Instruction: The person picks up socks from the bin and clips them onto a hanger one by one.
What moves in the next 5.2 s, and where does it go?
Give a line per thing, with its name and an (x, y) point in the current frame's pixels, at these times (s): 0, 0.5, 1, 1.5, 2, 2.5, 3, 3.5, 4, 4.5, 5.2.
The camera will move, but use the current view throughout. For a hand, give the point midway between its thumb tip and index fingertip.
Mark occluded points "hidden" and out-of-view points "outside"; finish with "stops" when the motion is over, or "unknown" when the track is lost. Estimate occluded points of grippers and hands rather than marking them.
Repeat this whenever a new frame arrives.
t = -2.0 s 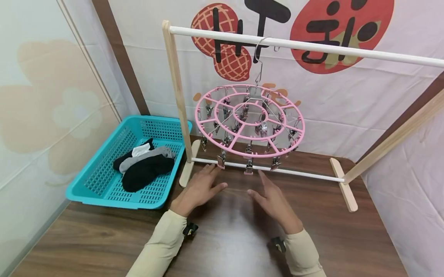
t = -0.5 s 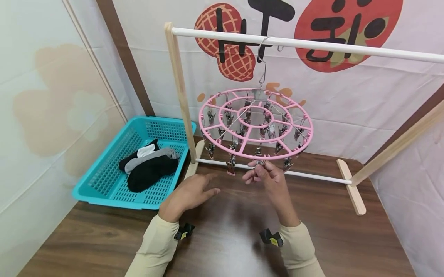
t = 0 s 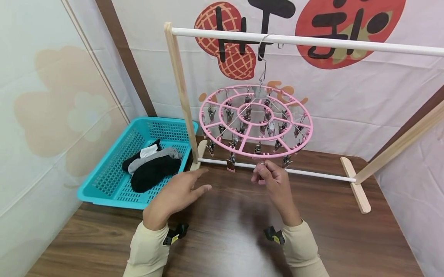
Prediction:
left hand: (201, 178) (178, 167) (165, 159) (155, 148) (161, 141) (161, 140) (163, 144) (161, 149) (159, 152) (157, 165) (154, 159)
right hand: (248, 170) (253, 171) (256, 170) (256, 168) (255, 169) (258, 170) (258, 171) (259, 172) (256, 172) stops

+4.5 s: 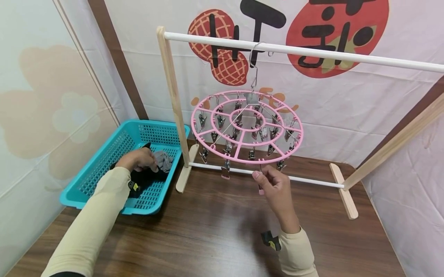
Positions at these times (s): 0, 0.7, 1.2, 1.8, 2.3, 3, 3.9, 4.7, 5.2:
black sock: (148, 177) (150, 175) (150, 174) (154, 169) (157, 163) (167, 157) hidden (183, 182) (192, 187)
left hand: (147, 168) (144, 162) (148, 163) (148, 155) (146, 146) (137, 142) (153, 155) (172, 177) (182, 183)

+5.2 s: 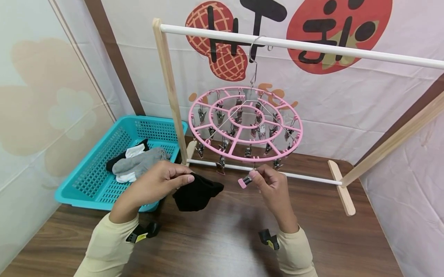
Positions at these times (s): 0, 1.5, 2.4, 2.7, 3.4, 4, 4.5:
black sock: (196, 192) (224, 202) (233, 202) (232, 201) (232, 201) (226, 199) (224, 201)
left hand: (181, 182) (217, 192) (226, 189) (227, 187) (227, 184) stops

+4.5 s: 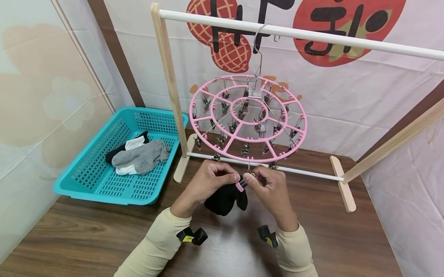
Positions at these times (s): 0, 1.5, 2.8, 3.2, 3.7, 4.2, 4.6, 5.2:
black sock: (225, 199) (235, 188) (279, 168) stops
left hand: (230, 177) (226, 178) (186, 154) (177, 149) (161, 135) (149, 126) (141, 122) (139, 122)
right hand: (240, 178) (241, 183) (220, 171) (222, 167) (219, 168) (223, 167) (221, 167) (232, 162)

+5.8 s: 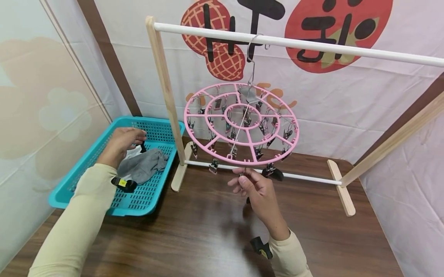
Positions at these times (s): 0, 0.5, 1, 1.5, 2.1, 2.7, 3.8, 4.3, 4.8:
black sock: (142, 148) (142, 148) (142, 148) (142, 148) (142, 146) (141, 150) hidden (136, 143) (130, 134)
left hand: (138, 132) (135, 132) (136, 135) (128, 140) (128, 145) (134, 148) unknown

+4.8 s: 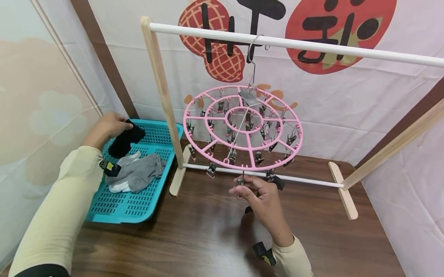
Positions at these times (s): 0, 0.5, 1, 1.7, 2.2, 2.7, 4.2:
black sock: (127, 139) (136, 131) (142, 134) (163, 168) (182, 195) (207, 212) (233, 217)
left hand: (119, 126) (122, 115) (126, 114) (155, 144) (181, 174) (209, 195) (231, 200)
right hand: (227, 184) (227, 185) (227, 186) (229, 188) (232, 192) (234, 192) (236, 183)

